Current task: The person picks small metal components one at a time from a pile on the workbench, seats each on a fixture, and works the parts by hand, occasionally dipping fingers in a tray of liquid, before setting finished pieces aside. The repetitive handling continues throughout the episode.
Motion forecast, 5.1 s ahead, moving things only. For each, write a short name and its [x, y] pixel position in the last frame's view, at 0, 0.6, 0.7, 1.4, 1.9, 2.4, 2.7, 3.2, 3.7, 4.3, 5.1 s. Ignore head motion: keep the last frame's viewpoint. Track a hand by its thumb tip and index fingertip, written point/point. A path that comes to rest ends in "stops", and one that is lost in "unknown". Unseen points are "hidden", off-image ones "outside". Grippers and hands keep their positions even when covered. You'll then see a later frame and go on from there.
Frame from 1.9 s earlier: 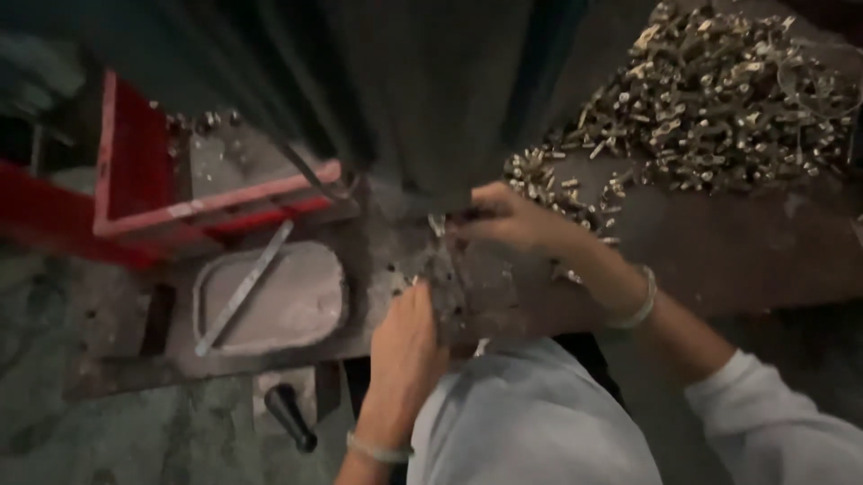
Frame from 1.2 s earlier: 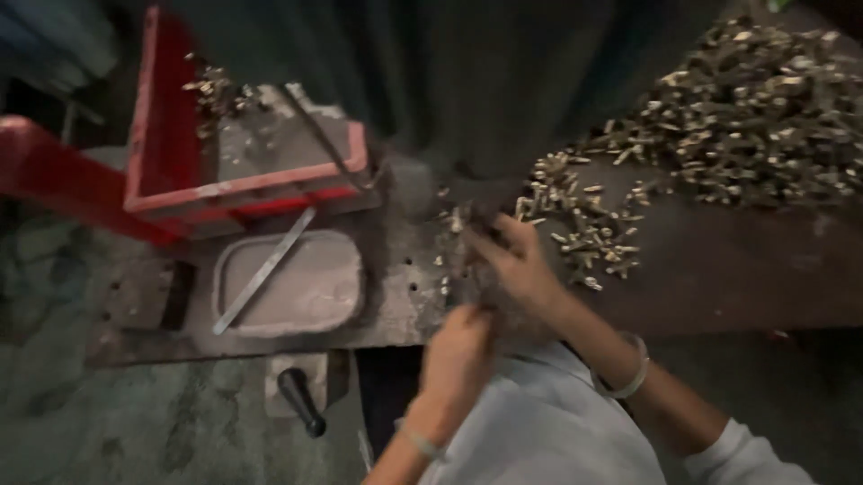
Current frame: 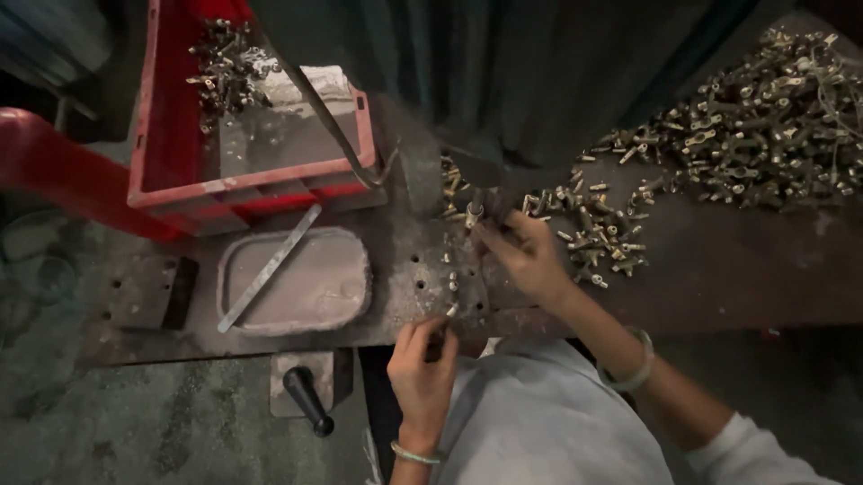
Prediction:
brass valve body: [473, 216] [470, 212] [469, 217] [470, 221] [469, 222] [476, 242] [400, 244] hidden hidden hidden hidden
brass valve body: [453, 283] [453, 283] [453, 283] [453, 283] [453, 283] [453, 283] [453, 283] [475, 215] [481, 214] [488, 212] [472, 214]
brass valve body: hidden hidden hidden hidden hidden hidden hidden hidden hidden [467, 269] [455, 289]
small brass pin: hidden hidden hidden hidden hidden hidden hidden hidden hidden [561, 223] [340, 294]
left hand: [448, 331]/[442, 319] [458, 304]/[446, 302] [453, 277]/[442, 267] [441, 272]/[421, 242] [415, 266]/[396, 232] [444, 270]/[443, 240] [374, 272]/[383, 264] [473, 244]/[464, 210] [540, 231]/[478, 228] [469, 311]/[467, 279] [340, 305]/[337, 286]
right hand: [482, 231]/[475, 228] [483, 232]/[475, 226] [479, 236]/[472, 223] [480, 236]/[473, 229] [481, 238]/[471, 232] [488, 261]/[483, 262] [520, 317]/[500, 291] [490, 241]/[478, 233] [477, 240]/[473, 228] [477, 233]/[469, 223] [483, 238]/[476, 231]

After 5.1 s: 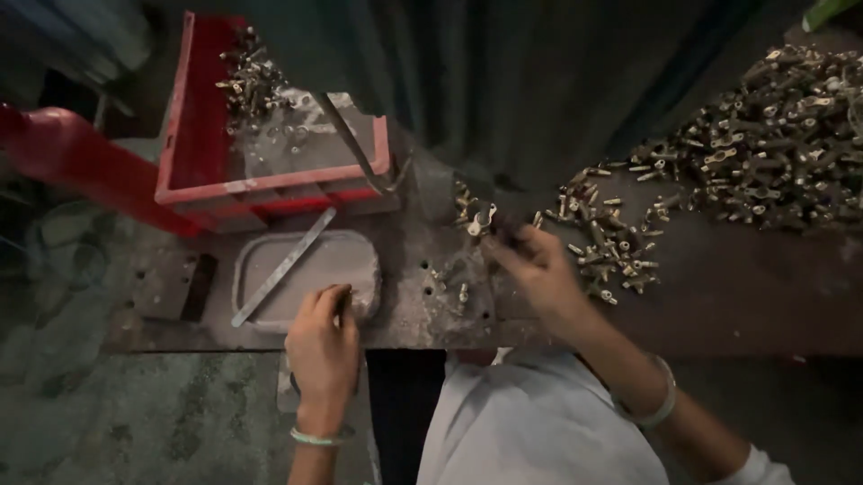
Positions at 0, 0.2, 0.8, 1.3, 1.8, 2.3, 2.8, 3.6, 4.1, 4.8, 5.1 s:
brass valve body: [462, 294] [462, 294] [462, 294] [462, 294] [462, 294] [462, 294] [463, 297] [491, 223] [479, 240] [478, 230] [479, 231]
small brass pin: [347, 295] [361, 298] [448, 327] hidden hidden hidden hidden hidden hidden hidden hidden
left hand: [348, 306]/[346, 287] [358, 304]/[357, 288] [449, 347]/[440, 334] [439, 292]/[431, 272] [435, 303]/[430, 289] [420, 275]/[372, 232] [463, 310]/[456, 292] [483, 239]/[477, 211] [566, 253]/[608, 234] [487, 322]/[495, 290] [472, 313]/[466, 280]
right hand: [492, 246]/[486, 239] [492, 246]/[486, 238] [490, 243]/[483, 240] [493, 243]/[484, 242] [484, 249]/[475, 246] [492, 252]/[482, 243] [492, 344]/[491, 327] [494, 246]/[488, 237] [496, 249]/[486, 237] [491, 236]/[479, 230] [495, 236]/[483, 234]

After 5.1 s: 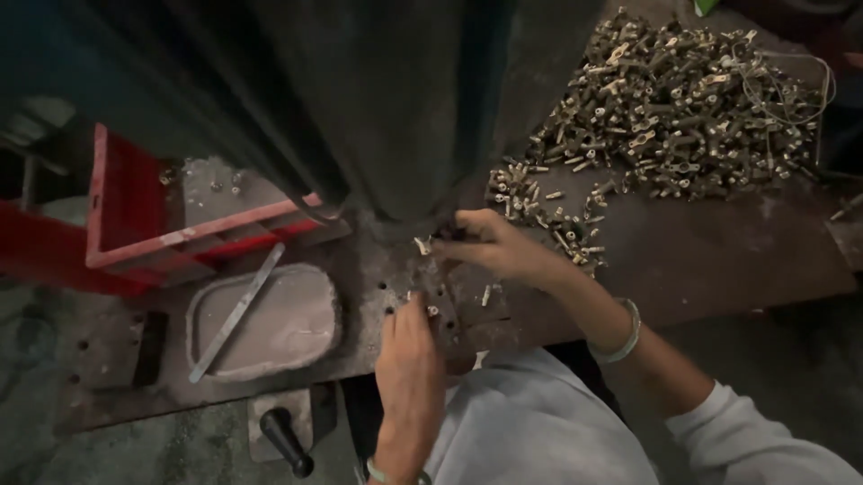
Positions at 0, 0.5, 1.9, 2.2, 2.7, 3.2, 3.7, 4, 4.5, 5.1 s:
brass valve body: [423, 247] [416, 238] [420, 239] [424, 241] [423, 242] [424, 240] [434, 280] [377, 300] hidden hidden
brass valve body: [431, 310] [421, 306] [421, 306] [421, 306] [421, 306] [421, 306] [421, 306] [421, 306] [424, 253] [419, 248]
small brass pin: [485, 295] hidden [404, 328] hidden hidden hidden hidden hidden hidden hidden
left hand: [432, 328]/[421, 296] [504, 331]/[505, 323] [406, 346]/[396, 333] [391, 320]/[380, 308] [399, 306]/[395, 295] [367, 288]/[326, 251] [400, 299]/[399, 285] [348, 319]/[351, 299] [422, 274]/[408, 258] [504, 259]/[476, 241]
right hand: [440, 249]/[429, 249] [432, 258]/[425, 253] [435, 256]/[427, 253] [436, 258]/[431, 253] [435, 259]/[428, 255] [440, 255]/[432, 254] [449, 295]/[446, 294] [482, 334]/[464, 317] [445, 275]/[435, 263] [430, 261]/[424, 249]

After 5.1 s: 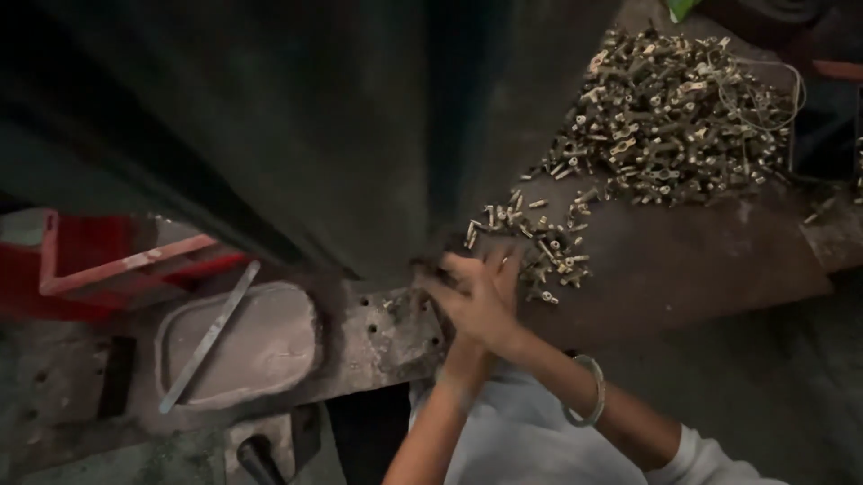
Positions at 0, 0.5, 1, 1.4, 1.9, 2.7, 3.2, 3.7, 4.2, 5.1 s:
brass valve body: [406, 268] [401, 264] [400, 261] [402, 261] [404, 256] [407, 261] [404, 258] [406, 256] [407, 265] [416, 292]
left hand: [494, 271]/[465, 253] [502, 249]/[513, 222] [470, 338]/[468, 316] [432, 358]/[432, 326] [447, 310]/[444, 280] [291, 360]/[286, 347] [341, 365]/[340, 356] [400, 365]/[388, 359] [383, 332]/[382, 297] [388, 331]/[390, 305]
right hand: [418, 279]/[411, 266] [413, 278]/[405, 278] [420, 274]/[409, 266] [422, 269]/[407, 267] [426, 270]/[415, 264] [419, 277]/[410, 277] [416, 278]/[409, 278] [419, 274]/[413, 275] [422, 282]/[413, 268] [440, 300]/[428, 292]

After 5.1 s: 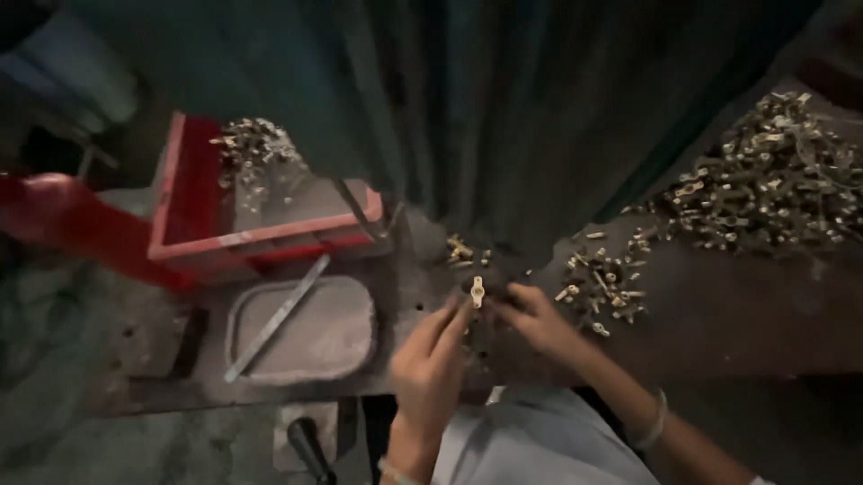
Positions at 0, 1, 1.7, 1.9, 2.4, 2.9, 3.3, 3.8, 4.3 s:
brass valve body: hidden [476, 280] [465, 261] [462, 259] [466, 260] [474, 260] [474, 252] [477, 266] [480, 261]
brass valve body: hidden hidden hidden hidden [552, 359] [464, 328] [475, 323] stops
small brass pin: hidden hidden hidden hidden hidden [545, 314] [467, 321] [367, 330] [412, 347]
left hand: [453, 319]/[462, 294] [478, 295]/[469, 268] [568, 271]/[548, 264] [583, 249]/[567, 247] [530, 364]/[533, 342] [463, 344]/[455, 307] [528, 323]/[528, 317] [356, 343]/[355, 323] [399, 355]/[396, 346]
right hand: [493, 306]/[482, 297] [492, 301]/[480, 294] [474, 285]/[469, 271] [471, 282]/[459, 269] [482, 281]/[472, 277] [488, 279]/[475, 276] [486, 272]/[481, 269] [486, 276]/[479, 278] [488, 278]/[477, 275]

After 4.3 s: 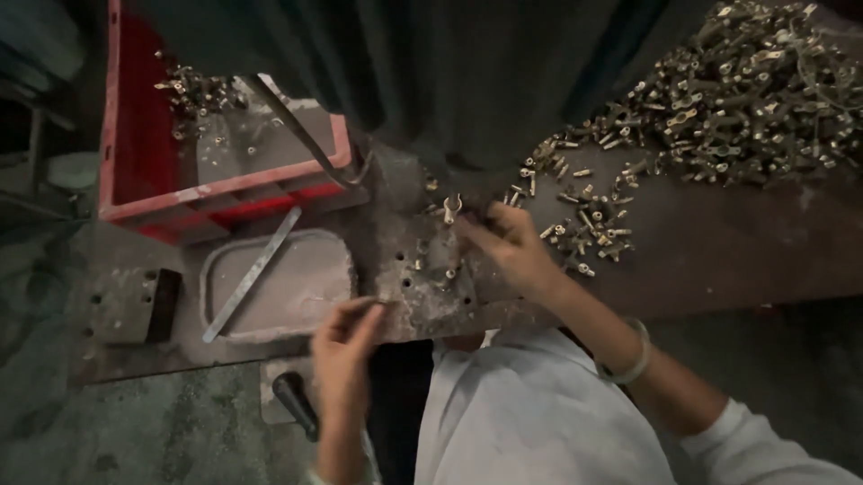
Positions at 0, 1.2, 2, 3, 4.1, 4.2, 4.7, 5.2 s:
brass valve body: [450, 275] [450, 275] [450, 275] [434, 269] [449, 216] stops
brass valve body: hidden hidden hidden hidden hidden hidden [472, 314] [435, 277]
left hand: [376, 312]/[372, 303] [428, 273]/[420, 260] [390, 285]/[378, 243] [423, 299]/[409, 271] [544, 244]/[554, 220] [542, 253]/[545, 217] [479, 331]/[481, 317] [520, 324]/[523, 302]
right hand: [461, 226]/[450, 224] [465, 229]/[454, 223] [467, 231]/[456, 225] [461, 283]/[474, 270] [455, 232]/[448, 230] [452, 226]/[464, 204] [468, 223]/[452, 220] [462, 224]/[445, 217]

